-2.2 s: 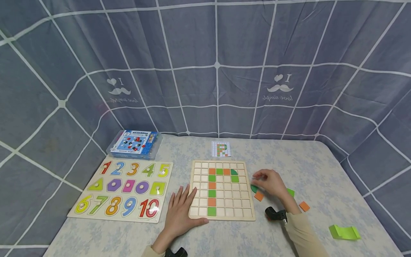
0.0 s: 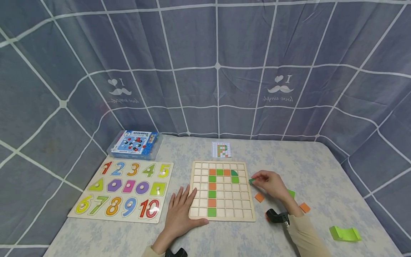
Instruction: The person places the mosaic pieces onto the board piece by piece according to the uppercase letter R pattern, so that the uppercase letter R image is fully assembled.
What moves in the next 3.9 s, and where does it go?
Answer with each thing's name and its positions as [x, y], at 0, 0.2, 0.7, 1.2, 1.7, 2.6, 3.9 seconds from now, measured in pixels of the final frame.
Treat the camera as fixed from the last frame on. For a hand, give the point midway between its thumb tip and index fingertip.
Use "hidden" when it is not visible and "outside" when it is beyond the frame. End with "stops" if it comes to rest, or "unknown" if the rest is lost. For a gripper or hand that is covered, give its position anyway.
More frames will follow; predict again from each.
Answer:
dark green quarter-circle tile: [251, 181] [248, 180] [237, 185] stops
right hand: [250, 182] [248, 180] [237, 185] [233, 186] [231, 186] [234, 188] [280, 182]

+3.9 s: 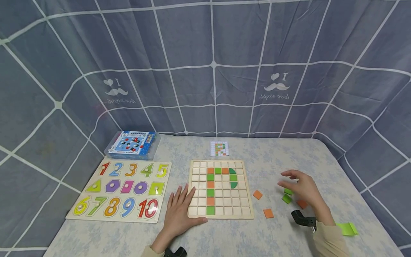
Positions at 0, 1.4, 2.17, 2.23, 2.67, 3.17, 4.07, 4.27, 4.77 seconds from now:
light green square tile: [288, 191] [288, 190] [279, 185] [274, 183] [243, 178] [223, 183] [218, 185] stops
right hand: [278, 179] [286, 192] [277, 187] [273, 185] [243, 180] [222, 182] [216, 184] stops

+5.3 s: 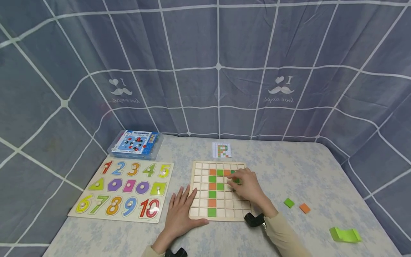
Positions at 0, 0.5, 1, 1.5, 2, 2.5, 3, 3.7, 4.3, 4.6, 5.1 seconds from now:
orange square tile: [260, 197] [260, 197] [260, 197] [260, 197] [259, 197] [260, 198] [256, 192] [232, 184] [228, 187] stops
right hand: [226, 181] [247, 182] [253, 190] [255, 194] [256, 197] [256, 199] [253, 192] [229, 186] [226, 187] stops

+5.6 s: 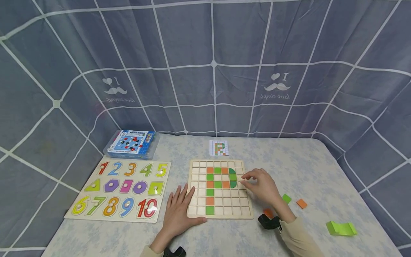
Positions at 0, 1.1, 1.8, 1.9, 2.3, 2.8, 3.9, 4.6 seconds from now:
orange square tile: [268, 213] [268, 213] [268, 213] [268, 213] [268, 213] [267, 213] [266, 210] [230, 192]
right hand: [240, 182] [260, 201] [261, 209] [261, 210] [262, 213] [263, 216] [262, 212] [229, 194]

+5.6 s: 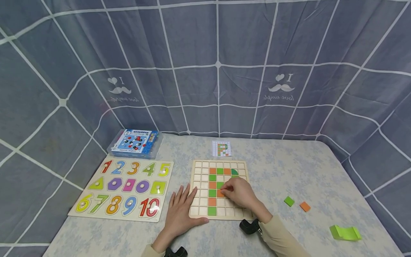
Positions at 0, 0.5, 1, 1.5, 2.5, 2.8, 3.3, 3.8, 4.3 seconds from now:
right hand: [219, 192] [218, 193] [218, 194] [218, 194] [250, 184] [267, 183] [278, 186] [282, 193] [283, 199]

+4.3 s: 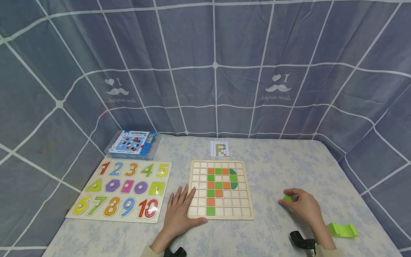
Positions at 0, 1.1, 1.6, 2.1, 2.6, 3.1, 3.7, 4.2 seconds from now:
light green square tile: [287, 199] [287, 198] [273, 193] [244, 192] [227, 200] stops
right hand: [281, 198] [282, 200] [270, 196] [241, 196] [226, 201] stops

